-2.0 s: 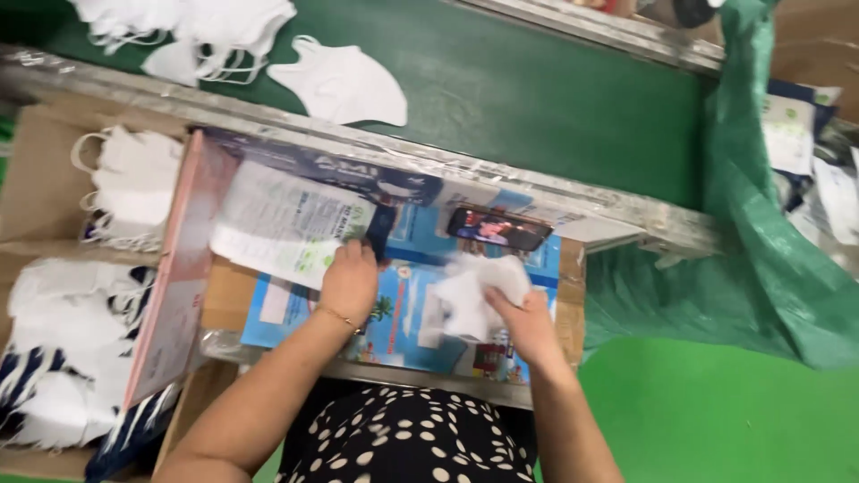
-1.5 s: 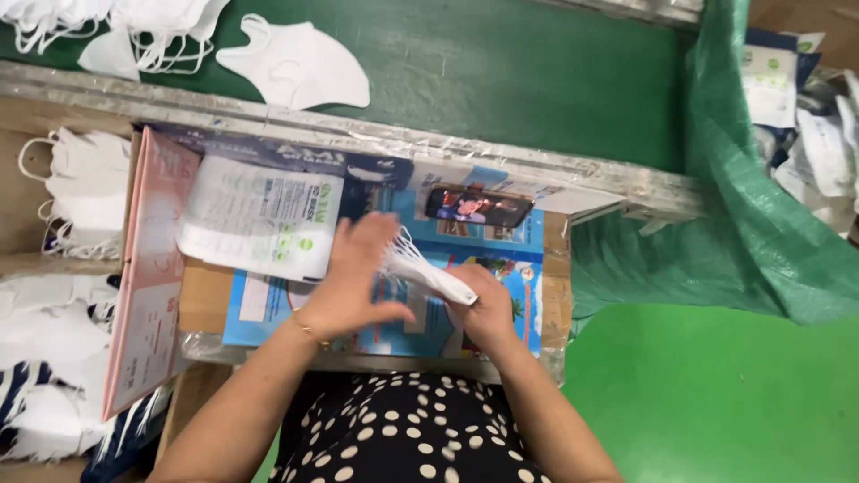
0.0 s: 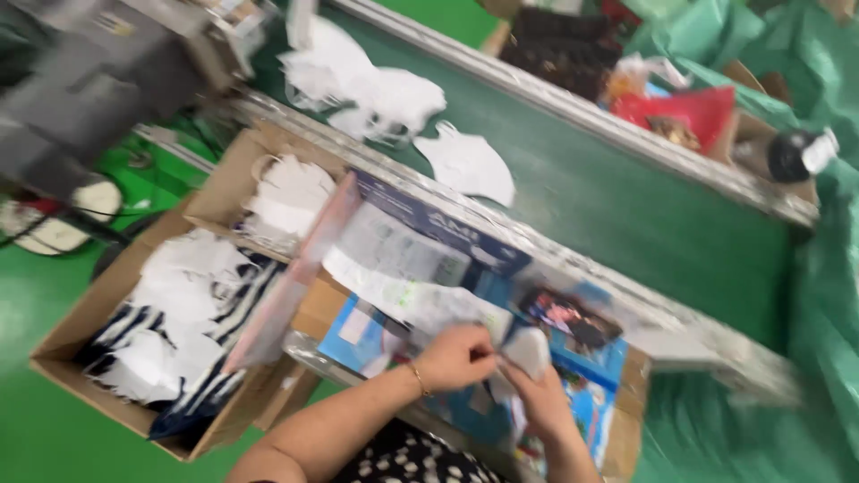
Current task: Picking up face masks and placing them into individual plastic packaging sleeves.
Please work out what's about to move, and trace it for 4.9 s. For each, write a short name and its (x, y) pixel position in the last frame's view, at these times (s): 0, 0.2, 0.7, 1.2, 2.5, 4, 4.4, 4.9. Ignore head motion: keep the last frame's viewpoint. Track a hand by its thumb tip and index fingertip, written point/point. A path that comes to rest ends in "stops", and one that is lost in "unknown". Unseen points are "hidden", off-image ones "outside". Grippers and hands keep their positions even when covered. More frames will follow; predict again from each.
white and navy plastic mask sleeve: (443, 309) (471, 392) (475, 384) (464, 399) hidden hidden hidden hidden
white face mask: (470, 165) (470, 165) (470, 165) (470, 165) (493, 342) (264, 209) hidden hidden
stack of white face masks: (400, 99) (400, 99) (400, 99) (400, 99) (400, 99) (400, 99) (480, 142) (553, 340)
white fabric scrap: (349, 123) (349, 123) (349, 123) (349, 123) (349, 123) (349, 123) (349, 123) (384, 226)
left hand: (497, 366)/(488, 361) (510, 361)/(509, 332) (517, 354)/(510, 353) (513, 387)/(513, 374) (499, 332)/(512, 300) (348, 199)/(349, 158) (488, 154)/(494, 138) (514, 358)/(530, 317)
right hand: (510, 373)/(509, 364) (513, 389)/(521, 365) (525, 381)/(521, 355) (517, 387)/(513, 376) (609, 355)/(610, 356) (521, 374)/(525, 350) (542, 405)/(547, 385) (563, 356)/(566, 337)

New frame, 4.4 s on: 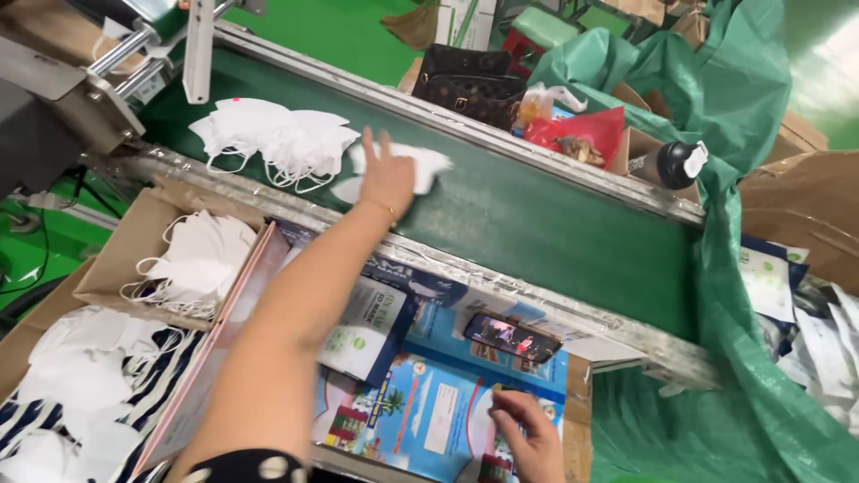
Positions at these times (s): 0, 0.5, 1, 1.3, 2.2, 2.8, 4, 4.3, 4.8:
stack of white face masks: (403, 168) (499, 349) (505, 359) (458, 378) (471, 384) (475, 368) hidden hidden hidden
white fabric scrap: (349, 190) (358, 274) (368, 371) (270, 467) hidden hidden hidden hidden hidden
white and navy plastic mask sleeve: (360, 329) (360, 329) (360, 329) (360, 329) (335, 310) (418, 345) (430, 411) (778, 266) (778, 266)
stack of white face masks: (309, 141) (309, 141) (309, 141) (309, 141) (309, 141) (309, 141) (309, 141) (376, 161) (497, 355)
left hand: (412, 178)/(415, 163) (461, 376)/(471, 332) (355, 384)/(356, 384) (340, 415)/(355, 348) (391, 343)/(390, 334) (434, 379)/(425, 377) (439, 353)/(439, 345) (392, 197)/(392, 151) (459, 365)/(462, 309)
right hand: (499, 414)/(501, 394) (509, 363)/(510, 344) (519, 373)/(520, 356) (468, 405)/(472, 381) (480, 401)/(481, 381) (450, 377)/(453, 367) (497, 400)/(492, 390) (637, 371)/(636, 345) (507, 389)/(519, 363)

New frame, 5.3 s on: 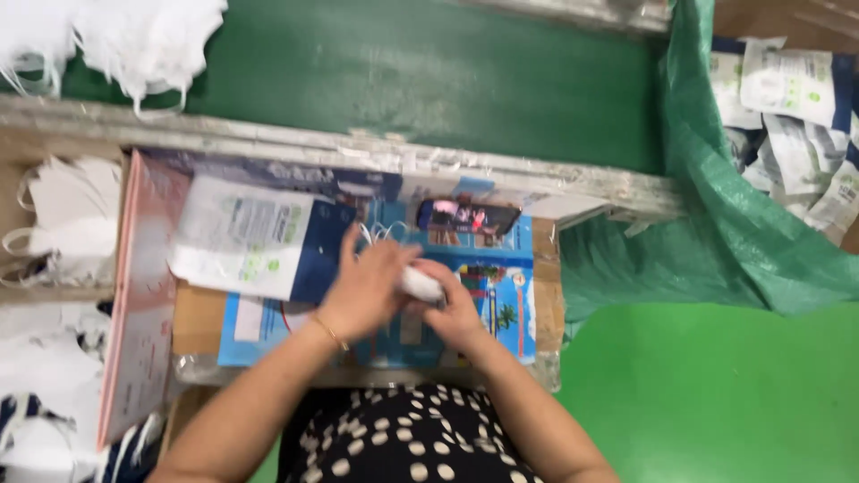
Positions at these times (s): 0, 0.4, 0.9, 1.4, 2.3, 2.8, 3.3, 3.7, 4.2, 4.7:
stack of white face masks: (419, 282) (434, 343) (389, 303) (409, 282) hidden hidden hidden hidden hidden hidden
white and navy plastic mask sleeve: (258, 241) (238, 236) (234, 245) (308, 274) (341, 356) (540, 146) hidden hidden hidden hidden
stack of white face masks: (150, 38) (150, 38) (150, 38) (150, 38) (150, 38) (150, 38) (182, 29) (173, 15) (407, 248) (404, 280)
left hand: (403, 305)/(418, 254) (322, 258)/(319, 227) (313, 243)/(301, 248) (382, 294)/(370, 294) (393, 312)/(384, 299) (282, 167)/(259, 131) (203, 58)/(196, 52) (191, 52)/(194, 43) (375, 270)/(371, 234) (396, 305)/(395, 236)
right hand: (406, 310)/(415, 273) (510, 331)/(478, 321) (421, 323)/(414, 301) (401, 290)/(402, 276) (412, 320)/(409, 298) (565, 214)/(560, 205) unknown

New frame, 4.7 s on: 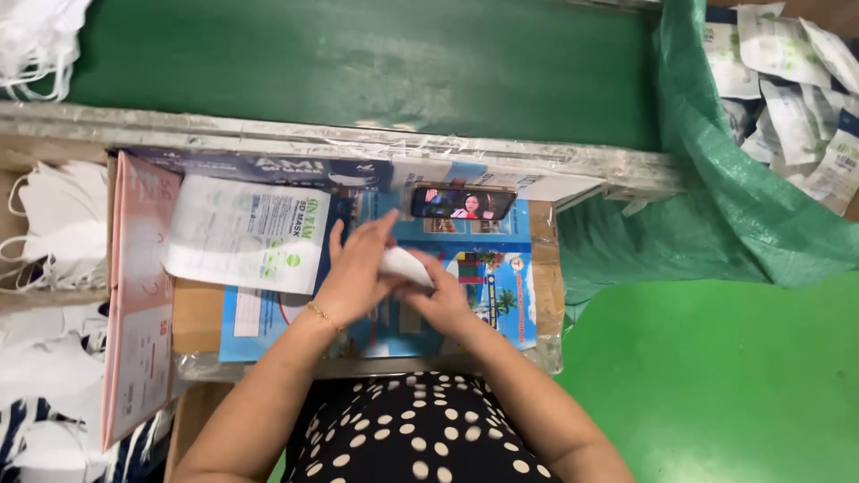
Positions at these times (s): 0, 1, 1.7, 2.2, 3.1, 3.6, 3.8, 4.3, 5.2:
stack of white face masks: (405, 266) (410, 286) (411, 267) hidden hidden hidden hidden hidden hidden
white and navy plastic mask sleeve: (255, 235) (257, 239) (314, 258) (381, 302) (468, 210) (702, 121) (850, 64) hidden hidden
stack of white face masks: (38, 38) (38, 38) (38, 38) (38, 38) (38, 38) outside (354, 123) (397, 273) (413, 289)
white and navy plastic mask sleeve: hidden hidden (235, 235) (235, 235) (235, 235) (235, 235) (235, 235) (235, 235) (263, 242)
left hand: (398, 292)/(395, 223) (348, 256)/(339, 256) (387, 289)/(377, 289) (388, 276)/(385, 275) (333, 228)/(319, 200) (188, 44)/(172, 20) (325, 154)/(338, 140) (390, 310)/(389, 233) (348, 265)/(337, 260)
right hand: (397, 307)/(413, 249) (426, 308)/(423, 282) (403, 280)/(405, 266) (406, 329)/(403, 309) (528, 247)/(519, 229) (558, 249)/(548, 231) (482, 237)/(490, 185) (402, 310)/(412, 256) (437, 306)/(430, 280)

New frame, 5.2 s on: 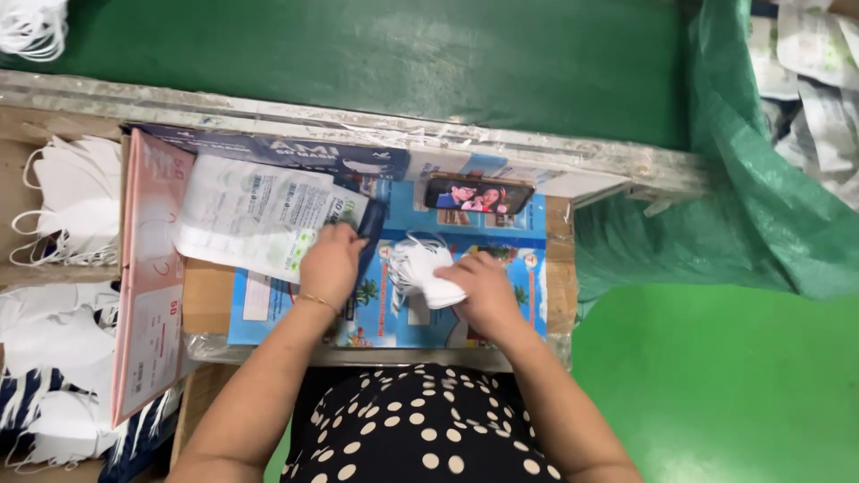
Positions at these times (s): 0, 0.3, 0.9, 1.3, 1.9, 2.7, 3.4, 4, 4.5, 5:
stack of white face masks: (427, 272) (407, 268) (424, 275) hidden hidden hidden hidden hidden hidden hidden
white and navy plastic mask sleeve: (275, 219) (327, 233) (404, 315) (403, 318) (396, 327) hidden hidden hidden hidden hidden
stack of white face masks: hidden hidden hidden hidden (62, 190) (128, 193) (279, 225) (355, 245) (377, 271) (365, 255)
left hand: (359, 244)/(349, 239) (385, 266)/(378, 254) (400, 264)/(397, 249) (406, 263)/(396, 259) (408, 300)/(401, 285) (104, 214)/(107, 208) (277, 261)/(280, 229) (357, 274)/(365, 240) (362, 305)/(387, 278) (352, 259)/(372, 254)
right hand: (449, 291)/(443, 264) (416, 281)/(414, 257) (418, 303)/(419, 280) (426, 312)/(421, 299) (439, 294)/(432, 285) (565, 190)/(556, 179) (313, 232)/(319, 152) (462, 220)/(458, 205) (385, 290)/(346, 255) (394, 303)/(385, 299)

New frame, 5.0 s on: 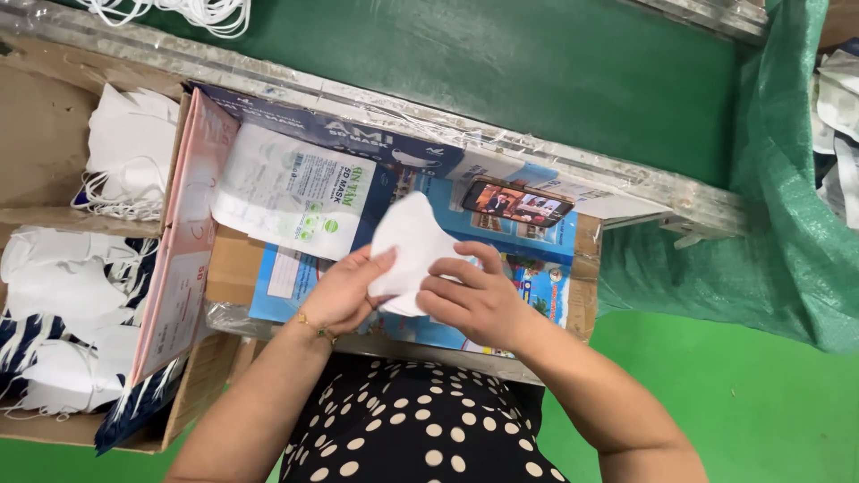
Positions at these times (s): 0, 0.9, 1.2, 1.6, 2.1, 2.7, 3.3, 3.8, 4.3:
stack of white face masks: (413, 252) (428, 232) (439, 270) (441, 266) (384, 280) (323, 252) (255, 260) (332, 270) (263, 273)
white face mask: hidden (130, 141) (130, 141) (167, 145) (134, 131) hidden hidden hidden hidden
white face mask: hidden hidden hidden hidden hidden (188, 137) (300, 201) hidden hidden
white face mask: hidden hidden hidden hidden hidden hidden (62, 131) (167, 146) (201, 149)
left hand: (388, 253)/(406, 251) (420, 290)/(427, 257) (409, 293)/(418, 257) (149, 132)/(121, 101) (146, 117)/(140, 103) (149, 135)/(121, 96) (262, 177)/(246, 120) (138, 143)/(126, 106) (188, 122)/(184, 100)
right hand: (432, 303)/(427, 299) (438, 262)/(436, 238) (453, 276)/(450, 258) (459, 269)/(455, 257) (409, 276)/(401, 257) (365, 254)/(357, 178) (328, 237)/(285, 234) (380, 260)/(365, 221) (325, 274)/(289, 259)

